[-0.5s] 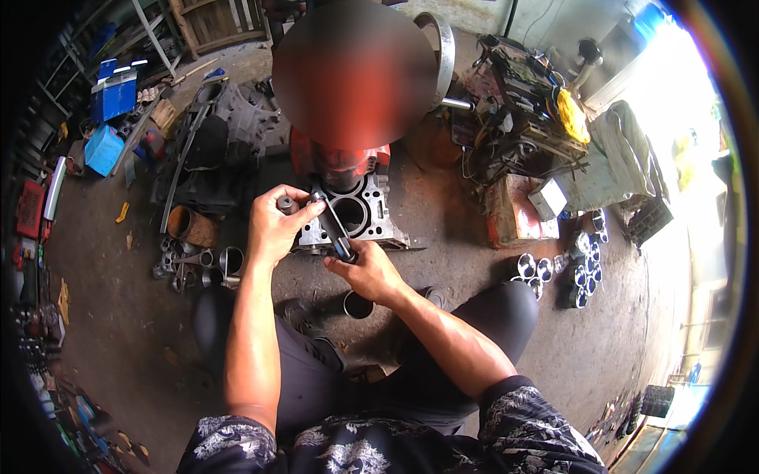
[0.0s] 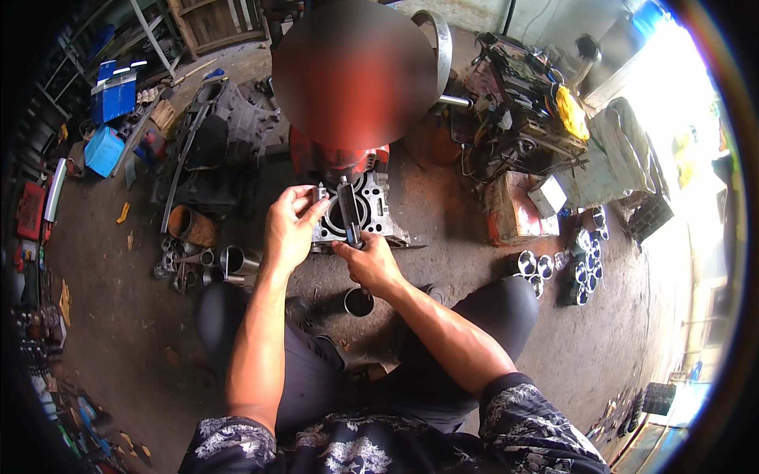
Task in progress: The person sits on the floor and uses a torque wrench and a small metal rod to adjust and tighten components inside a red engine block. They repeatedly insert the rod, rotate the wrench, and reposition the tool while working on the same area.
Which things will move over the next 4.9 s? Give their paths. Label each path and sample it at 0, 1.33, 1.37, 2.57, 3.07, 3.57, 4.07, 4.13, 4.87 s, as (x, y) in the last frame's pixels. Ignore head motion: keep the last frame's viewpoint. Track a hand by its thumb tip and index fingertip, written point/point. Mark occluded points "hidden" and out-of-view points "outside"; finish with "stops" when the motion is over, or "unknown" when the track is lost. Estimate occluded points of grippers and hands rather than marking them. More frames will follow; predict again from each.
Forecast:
steel cylindrical wrench-like tool: (349, 213) (340, 213) (340, 213) (272, 209) stops
thin metal rod (hex key): (357, 217) hidden hidden (322, 246) (336, 238) (339, 235) (344, 246) (345, 245) (331, 248)
left hand: (326, 202)/(319, 190) (341, 195)/(326, 195) (341, 195)/(325, 195) (216, 173)/(258, 136) (222, 172)/(258, 136) (214, 174)/(252, 133) unknown
right hand: (335, 244)/(342, 252) (326, 239)/(343, 248) (327, 239)/(342, 247) (318, 264)/(316, 284) (318, 260)/(323, 279) (333, 251)/(321, 254) (337, 254)/(343, 242) (338, 252)/(345, 242) (329, 252)/(324, 242)

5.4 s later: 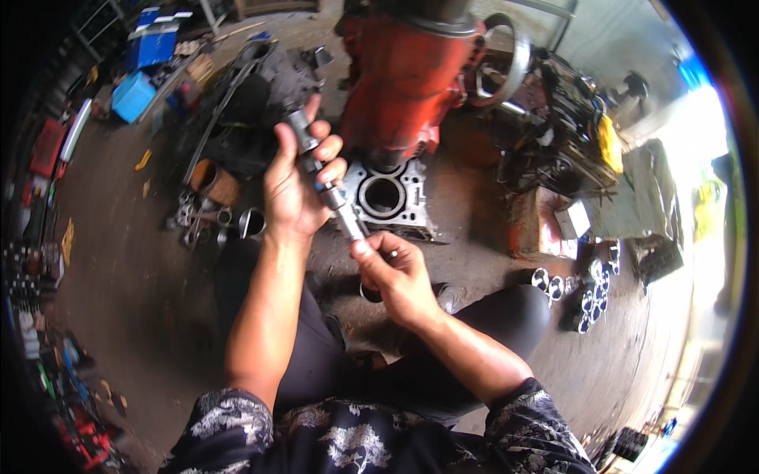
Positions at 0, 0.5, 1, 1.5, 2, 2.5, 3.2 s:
thin metal rod (hex key): (365, 232) (342, 243) stops
right hand: (355, 246)/(355, 258) (379, 236)/(355, 269) (375, 238)/(350, 269) (374, 238)/(348, 270) (370, 243)/(346, 274) stops

